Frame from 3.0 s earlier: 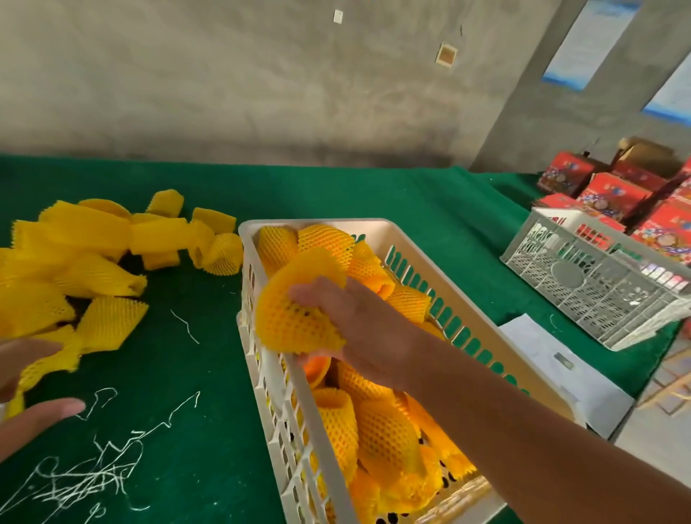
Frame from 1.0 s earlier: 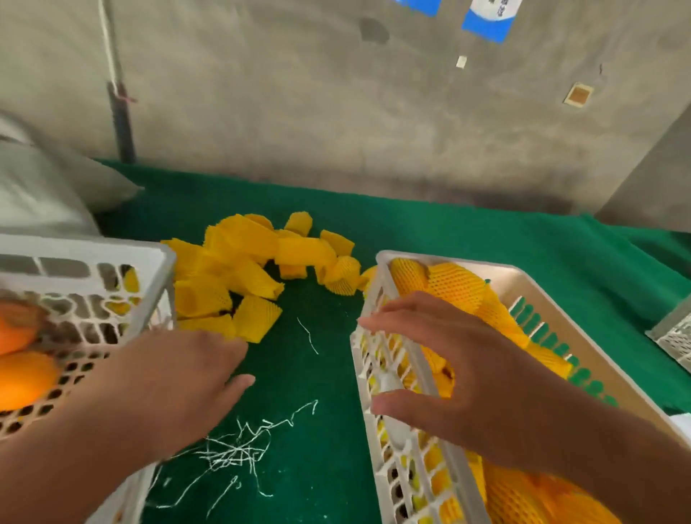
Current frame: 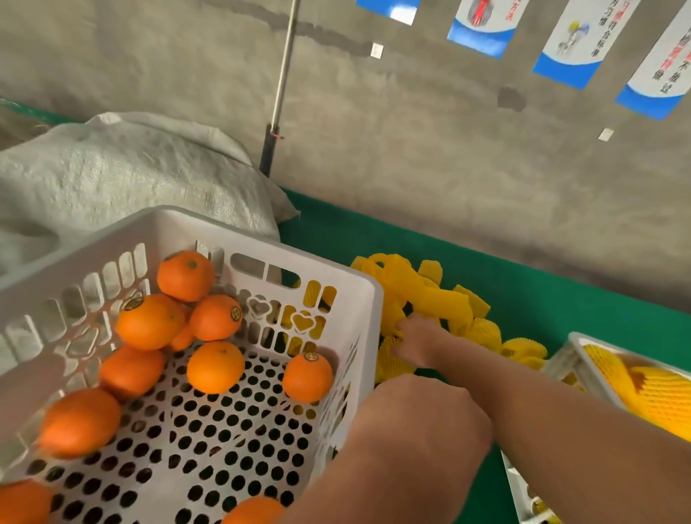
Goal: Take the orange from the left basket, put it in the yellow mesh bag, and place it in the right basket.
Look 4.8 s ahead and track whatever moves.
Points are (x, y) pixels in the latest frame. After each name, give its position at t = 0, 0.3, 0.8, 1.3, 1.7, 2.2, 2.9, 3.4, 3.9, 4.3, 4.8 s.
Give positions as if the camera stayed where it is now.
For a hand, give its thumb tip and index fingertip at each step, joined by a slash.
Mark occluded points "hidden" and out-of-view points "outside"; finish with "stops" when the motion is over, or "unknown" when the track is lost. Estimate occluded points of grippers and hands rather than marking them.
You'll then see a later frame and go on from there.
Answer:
orange: (186, 276) (186, 276) (186, 276) (186, 276) (187, 275) (189, 275) (223, 219) (527, 435) (501, 476) (482, 475) (416, 375)
yellow foam mesh sleeve: hidden hidden hidden hidden (460, 406) (466, 420) (495, 391) (562, 404) (560, 424) (519, 416) (499, 422)

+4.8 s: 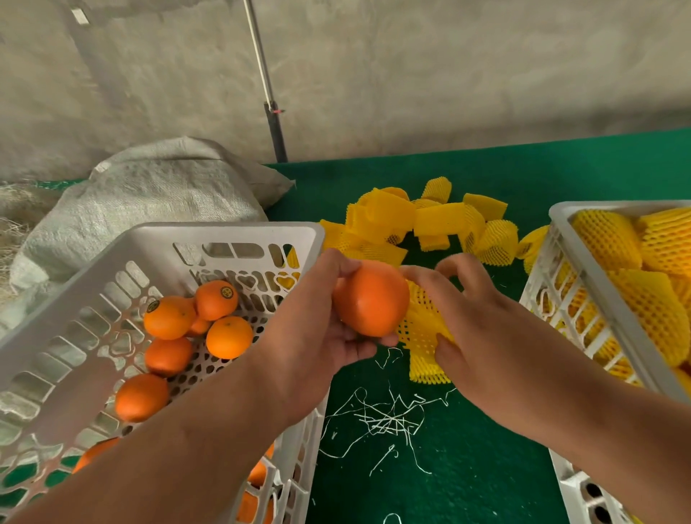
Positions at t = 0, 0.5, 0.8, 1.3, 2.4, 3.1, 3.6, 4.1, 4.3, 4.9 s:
orange: (370, 298) (357, 277) (388, 298) (401, 327) (399, 295) (433, 281) (570, 220) outside outside outside
yellow foam mesh sleeve: (423, 319) (409, 313) (425, 321) (422, 298) (407, 287) (436, 283) (566, 227) outside outside outside
left hand: (361, 265)/(372, 274) (337, 247)/(375, 265) (386, 263)/(386, 274) (425, 291)/(411, 303) (400, 336)/(391, 296) (437, 326)/(444, 246) (419, 358)/(403, 309) (393, 403)/(377, 380) (387, 410)/(376, 378) (408, 399)/(386, 383)
right hand: (430, 350)/(402, 277) (432, 348)/(392, 328) (423, 348)/(407, 312) (422, 359)/(403, 284) (436, 285)/(436, 233) (426, 304)/(427, 261) (583, 195)/(585, 175) outside outside outside

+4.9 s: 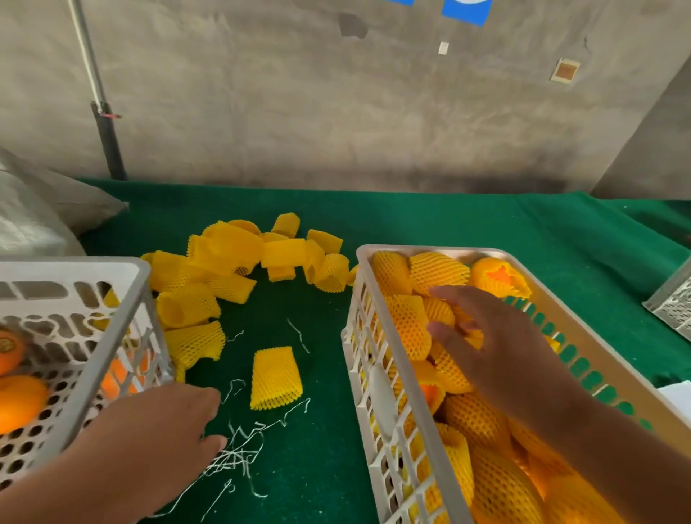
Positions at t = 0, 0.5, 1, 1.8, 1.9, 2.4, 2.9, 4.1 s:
orange: (17, 403) (17, 403) (17, 403) (17, 403) (17, 403) (17, 403) (48, 420) (258, 356)
yellow foam mesh sleeve: (275, 377) (268, 376) (239, 343) (242, 365) (247, 370) (249, 378) (251, 379) (224, 402)
left hand: (237, 427)/(217, 417) (193, 454)/(185, 448) (226, 367)/(245, 348) (157, 335)/(190, 350) (67, 289)/(122, 291) (57, 392)/outside (79, 391)/(22, 389) (260, 384)/(256, 319)
right hand: (429, 321)/(427, 288) (290, 404)/(278, 393) (254, 344)/(250, 367) (213, 393)/(226, 354) (217, 401)/(226, 357) (221, 416)/(229, 376) (224, 417)/(231, 373) (236, 396)/(226, 364)

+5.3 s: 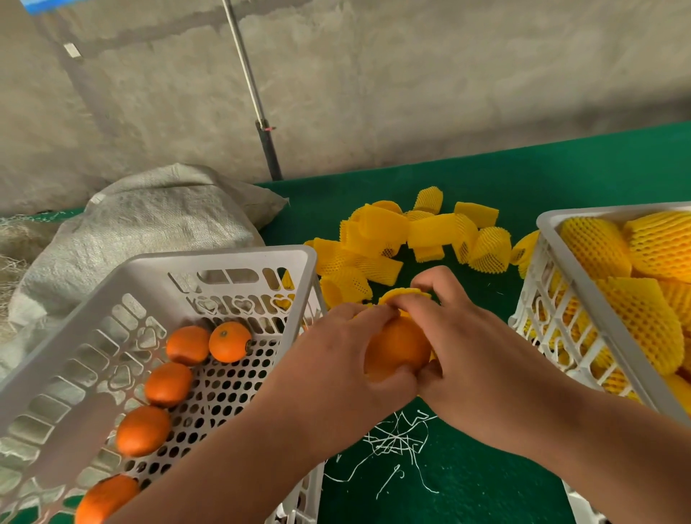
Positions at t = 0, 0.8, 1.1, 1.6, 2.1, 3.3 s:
orange: (397, 348) (370, 335) (379, 324) (406, 328) (413, 321) outside
yellow foam mesh sleeve: (404, 299) (408, 340) (393, 316) (412, 310) (413, 306) outside
left hand: (420, 368)/(415, 319) (412, 347)/(386, 325) (415, 366)/(374, 323) (414, 348)/(386, 321) (389, 292)/(375, 268) (401, 388)/(380, 371)
right hand: (405, 376)/(383, 312) (396, 375)/(348, 308) (371, 357)/(407, 229) (388, 338)/(418, 246) (396, 352)/(423, 226) (650, 252)/outside

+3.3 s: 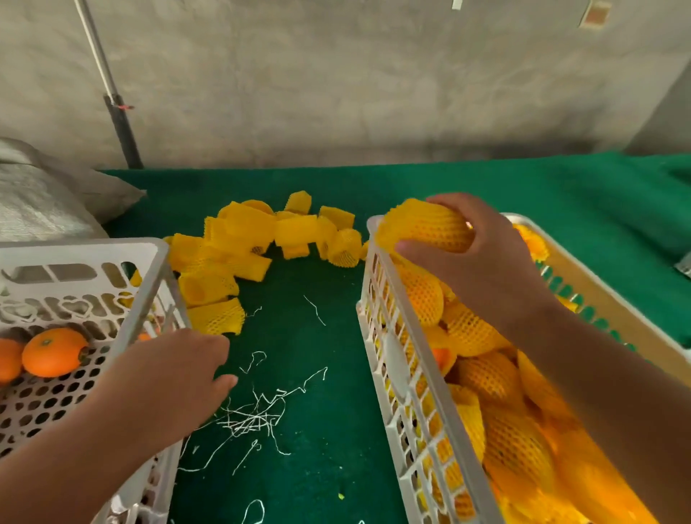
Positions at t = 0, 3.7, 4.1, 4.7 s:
orange: (429, 229) hidden (465, 282) (465, 282)
yellow foam mesh sleeve: (424, 229) hidden (469, 283) (469, 283)
yellow foam mesh sleeve: (207, 285) (208, 272) (308, 367) (271, 336)
right hand: (401, 241)/(427, 200) (206, 277)/(218, 292) (284, 330)/(280, 342) (298, 370)/(253, 311)

